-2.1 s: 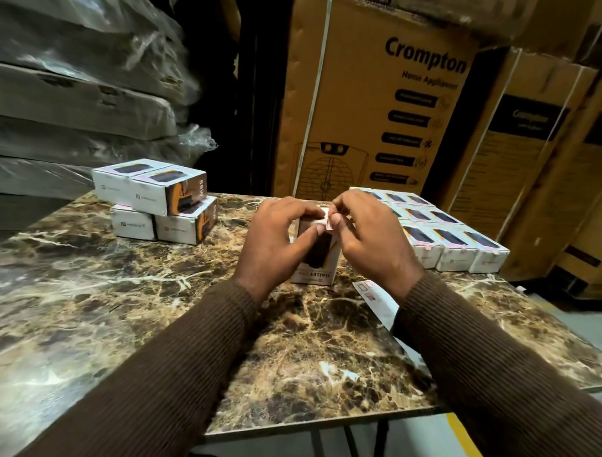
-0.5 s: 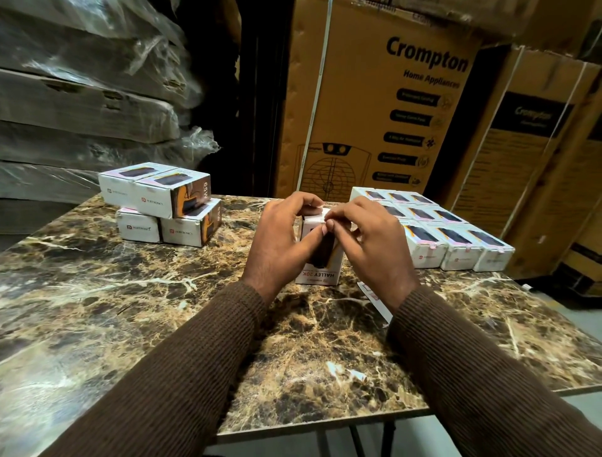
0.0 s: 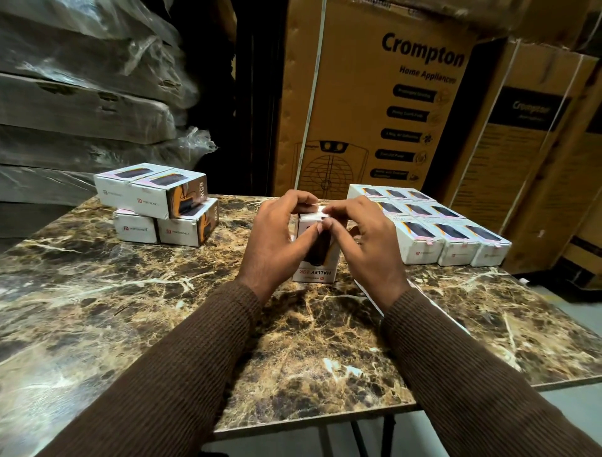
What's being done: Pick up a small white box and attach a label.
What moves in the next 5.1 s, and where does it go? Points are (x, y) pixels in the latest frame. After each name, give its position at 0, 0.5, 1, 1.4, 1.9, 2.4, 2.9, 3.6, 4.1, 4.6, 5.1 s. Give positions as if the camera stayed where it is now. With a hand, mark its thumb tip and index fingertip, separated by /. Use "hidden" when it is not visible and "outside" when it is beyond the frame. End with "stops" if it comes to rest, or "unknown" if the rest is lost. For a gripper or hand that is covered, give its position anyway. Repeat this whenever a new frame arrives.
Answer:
small white product box: (317, 248) (317, 248) (318, 248) (320, 248) (320, 240) (324, 234) (312, 248) (299, 245) (324, 244) (337, 236) (345, 210)
small red-bordered label: (320, 215) (320, 215) (322, 214) (324, 212) (324, 210) (328, 199) hidden hidden (326, 248) (340, 240) (349, 212)
left hand: (320, 224)/(313, 202) (317, 226)/(312, 203) (315, 227)/(312, 204) (311, 228)/(312, 204) (305, 226)/(303, 197) (302, 234)/(296, 233) (306, 238)/(292, 223) (282, 243)/(273, 208) (300, 237)/(292, 233) (313, 250)/(308, 229) (329, 220)/(329, 206)
right hand: (331, 218)/(327, 209) (328, 218)/(326, 213) (329, 220)/(326, 217) (336, 224)/(328, 218) (335, 216)/(327, 203) (334, 236)/(337, 225) (325, 246)/(321, 237) (322, 225)/(316, 230) (340, 253)/(332, 240) (345, 246)/(345, 236) (351, 216)/(351, 214)

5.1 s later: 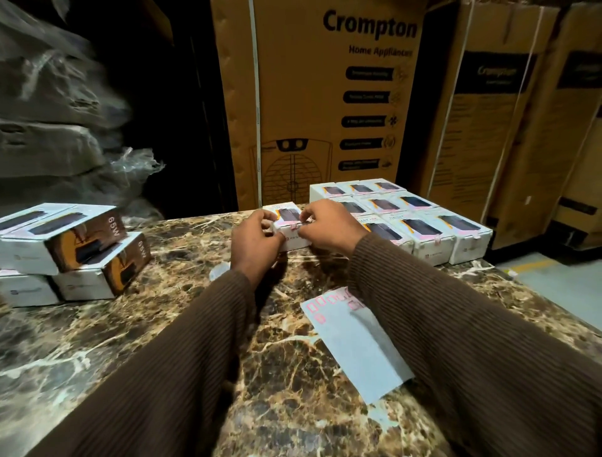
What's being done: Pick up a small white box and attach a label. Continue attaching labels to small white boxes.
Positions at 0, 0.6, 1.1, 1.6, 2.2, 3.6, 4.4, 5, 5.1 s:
small white product box: (288, 224) (295, 205) (301, 201) stops
small white product box: (64, 239) (64, 239) (64, 239) (64, 239) (64, 239) (64, 239) (86, 237) (202, 283) (215, 299)
small red-bordered label: (293, 227) (301, 207) hidden hidden (304, 201) stops
left hand: (280, 236)/(277, 219) (293, 217)/(287, 198) (300, 216)/(292, 193) (299, 220)/(294, 199) (301, 219)/(295, 198) outside (19, 259)/(2, 250) (141, 313)/(126, 302) (155, 333)/(143, 322)
right hand: (302, 228)/(304, 224) (313, 213)/(310, 211) (312, 217)/(310, 211) (315, 219)/(315, 219) (310, 223)/(310, 212) (76, 297)/(67, 299) (65, 245)/(68, 231) (209, 282)/(209, 284) (227, 302)/(227, 307)

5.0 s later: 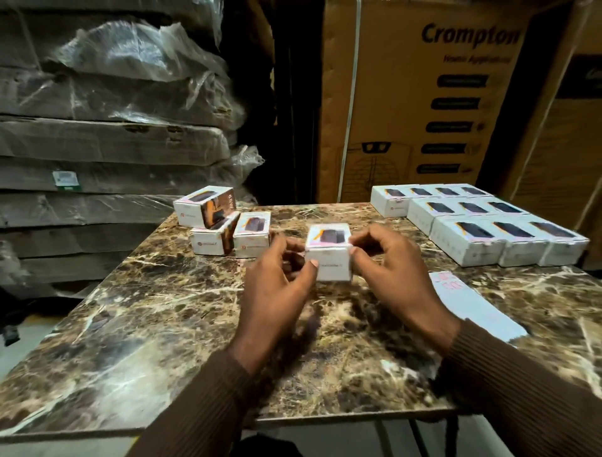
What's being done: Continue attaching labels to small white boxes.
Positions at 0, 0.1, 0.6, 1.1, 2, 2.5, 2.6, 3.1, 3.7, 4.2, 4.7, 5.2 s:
small white product box: (328, 252) (339, 264) (346, 285) (348, 277) (344, 266) (341, 266) (342, 266) (347, 262) (345, 256) (352, 257) stops
left hand: (313, 260)/(306, 251) (325, 273)/(319, 265) (315, 247)/(313, 261) (337, 250)/(328, 241) (346, 250)/(344, 238) (348, 245)/(341, 237) (347, 245)/(341, 235) (340, 248)/(336, 235) (324, 243)/(327, 231) (333, 249)/(337, 230) (443, 291)/(448, 274) (447, 296)/(441, 267)
right hand: (354, 247)/(354, 248) (367, 261)/(367, 264) (375, 254)/(375, 259) (361, 253)/(363, 237) (374, 221)/(358, 226) (368, 234)/(361, 236) (371, 231)/(363, 228) (371, 233)/(364, 229) (369, 237)/(364, 228) (395, 225)/(382, 218) (463, 265)/(454, 263) (446, 281)/(442, 279)

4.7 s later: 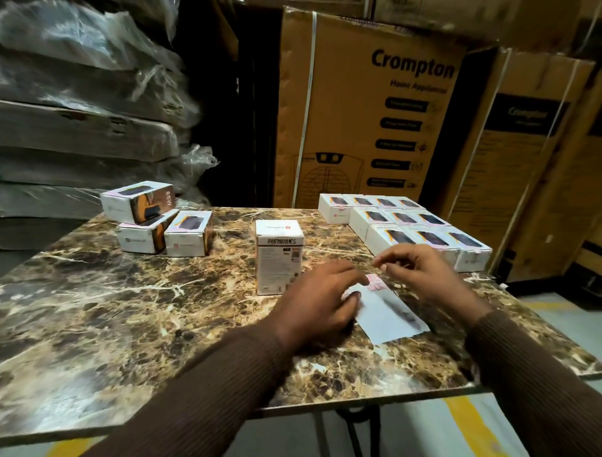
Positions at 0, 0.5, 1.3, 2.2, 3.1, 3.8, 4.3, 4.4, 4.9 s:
small red-bordered label: hidden (366, 284) (373, 277) (316, 222) (279, 230) stops
left hand: (358, 291)/(365, 275) (366, 296)/(363, 269) (367, 297)/(360, 269) (289, 234)/(286, 209) (276, 233)/(274, 230) (276, 238)/(271, 231) stops
right hand: (383, 268)/(374, 266) (370, 283)/(367, 281) (375, 272)/(375, 280) (324, 222)/(317, 227) (288, 229)/(289, 233) (284, 232)/(285, 231) stops

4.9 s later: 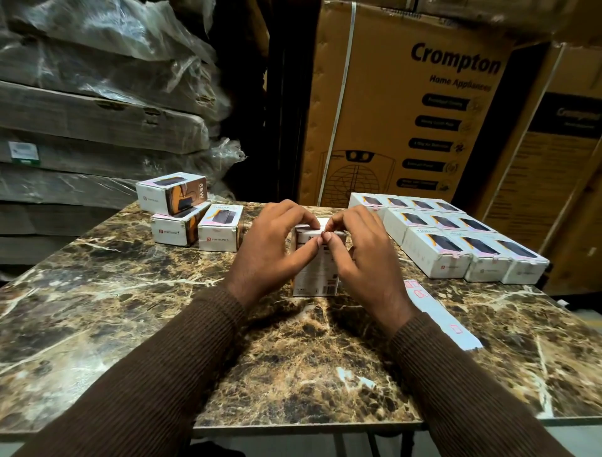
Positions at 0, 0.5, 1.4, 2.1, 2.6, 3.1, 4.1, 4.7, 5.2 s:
small white product box: (316, 259) (315, 259) (315, 260) (315, 260) (316, 260) (315, 260) (323, 244) (319, 261) (327, 234)
small red-bordered label: (323, 233) (321, 232) (320, 233) (323, 233) (323, 233) (322, 235) (327, 212) (322, 235) hidden
left hand: (319, 238)/(314, 228) (317, 237)/(313, 229) (318, 237)/(314, 229) (319, 236)/(313, 228) (320, 237)/(314, 229) (318, 237)/(314, 229) (303, 255)/(301, 249) (304, 282)/(293, 255) (305, 250)/(299, 231)
right hand: (330, 233)/(331, 232) (328, 229)/(330, 223) (331, 231)/(327, 226) (331, 234)/(330, 227) (332, 234)/(330, 228) (329, 235)/(325, 229) (336, 245)/(338, 241) (328, 272)/(341, 254) (348, 237)/(354, 229)

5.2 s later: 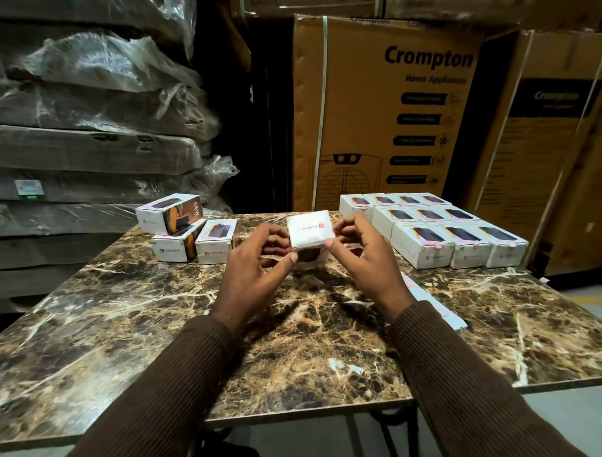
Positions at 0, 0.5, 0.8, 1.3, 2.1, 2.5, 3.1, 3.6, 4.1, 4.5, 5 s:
small white product box: (310, 238) (308, 258) stops
left hand: (292, 255)/(285, 238) (286, 254)/(287, 231) (287, 254)/(287, 230) (318, 274)/(322, 266) (431, 307)/(422, 294) (437, 310)/(426, 302) (448, 327)/(446, 322) stops
right hand: (331, 239)/(335, 231) (331, 243)/(329, 229) (331, 243)/(329, 231) (399, 221)/(392, 216) (449, 312)/(442, 308) (446, 314)/(445, 313) (445, 300)/(444, 306) (442, 312)/(440, 310) (443, 305)/(440, 306) (445, 298)/(444, 301) (445, 298)/(446, 303)

